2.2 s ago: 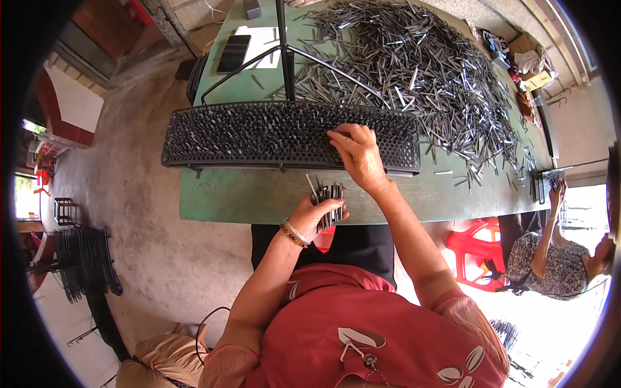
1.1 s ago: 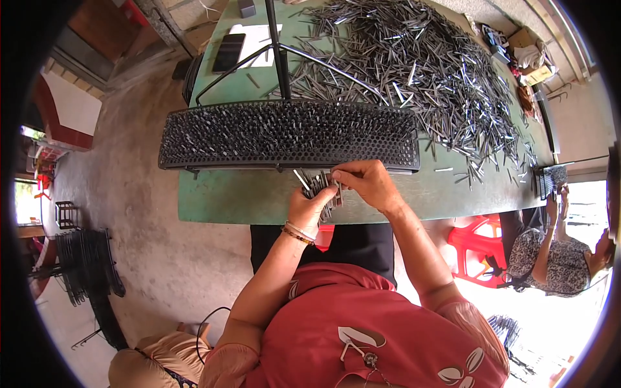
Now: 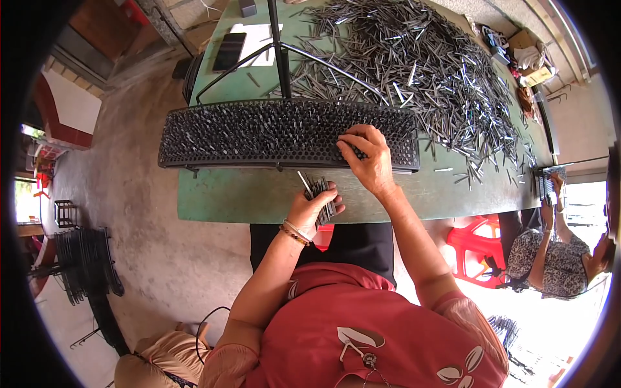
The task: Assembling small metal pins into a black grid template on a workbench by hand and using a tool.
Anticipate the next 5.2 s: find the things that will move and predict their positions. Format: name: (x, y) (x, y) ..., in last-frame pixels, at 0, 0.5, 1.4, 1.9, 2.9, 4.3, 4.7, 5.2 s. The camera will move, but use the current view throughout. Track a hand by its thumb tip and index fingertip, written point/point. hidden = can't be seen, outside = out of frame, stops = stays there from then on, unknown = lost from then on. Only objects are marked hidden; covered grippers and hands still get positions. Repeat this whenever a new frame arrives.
right hand: (344, 146)/(346, 137) (340, 154)/(343, 147) (332, 159)/(331, 153) (334, 135)/(333, 128) (329, 146)/(328, 133) (334, 178)/(333, 172) (341, 140)/(343, 134) (338, 144)/(341, 137)

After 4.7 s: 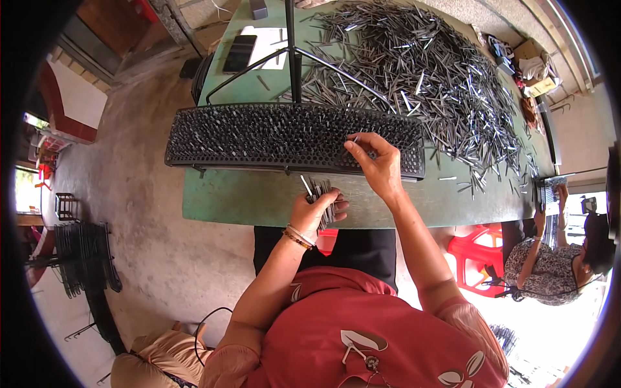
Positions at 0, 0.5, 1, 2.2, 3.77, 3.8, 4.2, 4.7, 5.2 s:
bundle of metal pins: (323, 200) (324, 201) (325, 202) (321, 203) (301, 196) (300, 196) (306, 199) (298, 194) (299, 192)
left hand: (334, 192)/(336, 191) (335, 193)/(339, 193) (335, 196)/(338, 195) (332, 198)/(338, 193) (313, 187)/(310, 181) (313, 187)/(310, 182) (320, 193)/(316, 187) (309, 185)/(307, 181) (312, 183)/(307, 180)
right hand: (350, 146)/(352, 140) (347, 150)/(350, 143) (343, 155)/(345, 145) (328, 147)/(330, 134) (323, 173)/(322, 171) (324, 166)/(323, 163) (322, 143)/(323, 136) (320, 158)/(320, 153) (322, 165)/(322, 157)

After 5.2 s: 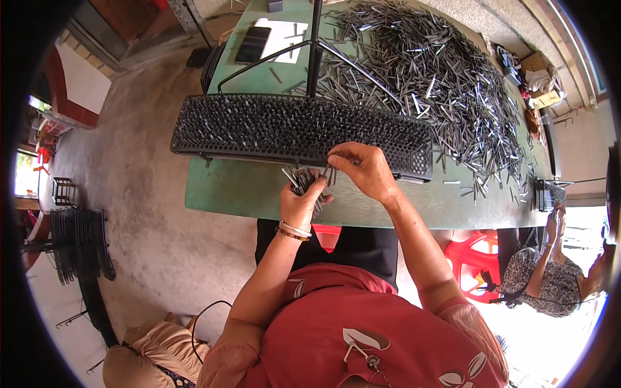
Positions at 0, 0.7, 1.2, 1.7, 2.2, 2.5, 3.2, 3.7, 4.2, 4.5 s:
bundle of metal pins: (308, 186) (314, 193) (315, 195) (313, 195) (319, 195) (321, 195) (325, 192) (341, 201) (338, 197) (332, 193)
left hand: (322, 178)/(317, 175) (329, 188)/(325, 183) (329, 188)/(325, 184) (328, 189)/(326, 185) (331, 191)/(331, 187) (332, 190)/(333, 185) (338, 190)/(339, 182) (351, 195)/(353, 188) (351, 196)/(352, 185) (349, 193)/(349, 181)
right hand: (333, 161)/(333, 153) (335, 151)/(335, 143) (337, 150)/(337, 142) (329, 153)/(329, 145) (334, 149)/(335, 140) (335, 150)/(336, 140) (341, 183)/(342, 176) (375, 146)/(375, 139) (362, 155)/(364, 146) (350, 178)/(353, 171)

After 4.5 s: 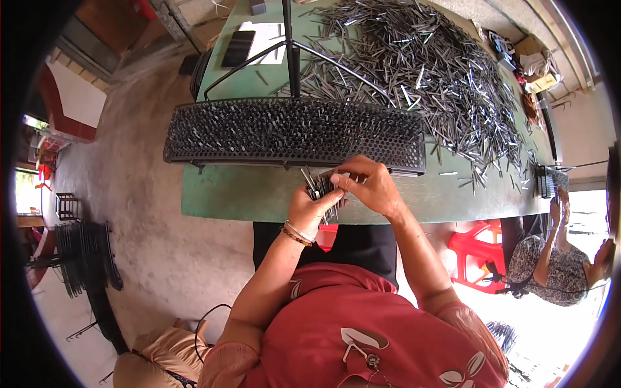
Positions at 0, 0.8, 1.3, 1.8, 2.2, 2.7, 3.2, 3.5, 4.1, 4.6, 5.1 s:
bundle of metal pins: (323, 192) (317, 195) (319, 196) (325, 199) (326, 195) (327, 193) (347, 191) (353, 193) (346, 195) stops
left hand: (339, 191)/(339, 179) (328, 187)/(326, 179) (329, 191)/(329, 183) (335, 193)/(337, 183) (338, 189)/(340, 176) (341, 188)/(343, 178) (364, 190)/(364, 179) (368, 190)/(367, 184) (364, 193)/(363, 184) stops
right hand: (340, 175)/(343, 168) (340, 139)/(344, 131) (331, 152)/(330, 141) (330, 152)/(328, 142) (336, 180)/(335, 181) (348, 173)/(344, 172) (387, 149)/(381, 144) (382, 133)/(383, 125) (380, 135)/(383, 126) (376, 137)/(378, 127) (375, 138)/(377, 129)

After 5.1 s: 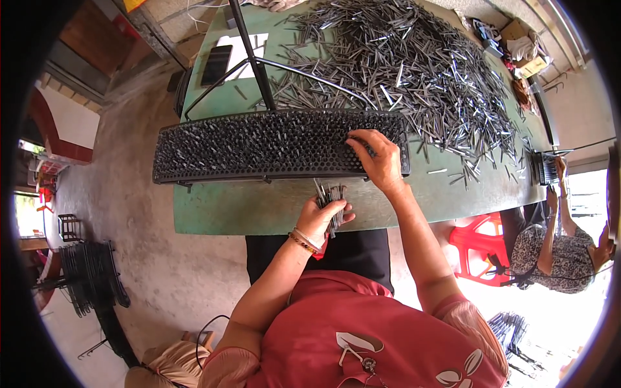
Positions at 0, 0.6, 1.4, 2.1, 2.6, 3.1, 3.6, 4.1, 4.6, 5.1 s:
right hand: (353, 144)/(354, 134) (353, 145)/(355, 135) (350, 163)/(352, 156) (375, 129)/(375, 127) (370, 133)/(372, 129) (369, 137)/(371, 131) stops

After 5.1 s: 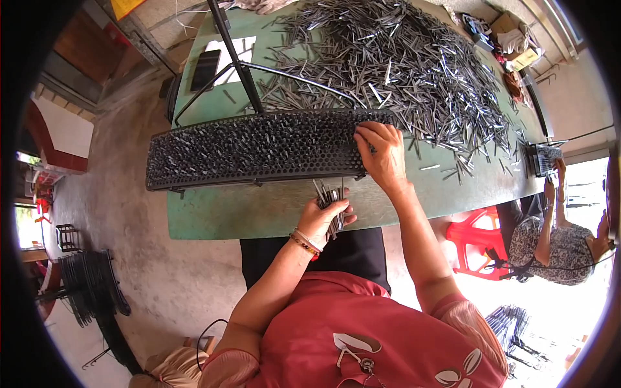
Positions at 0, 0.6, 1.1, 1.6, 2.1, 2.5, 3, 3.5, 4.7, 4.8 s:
right hand: (357, 139)/(358, 132) (356, 139)/(355, 131) (361, 160)/(358, 155) (361, 135)/(362, 126) (363, 144)/(366, 137) (352, 189)/(351, 185) (375, 149)/(373, 146) (376, 128)/(375, 120) (367, 142)/(368, 132) (369, 141)/(370, 132)

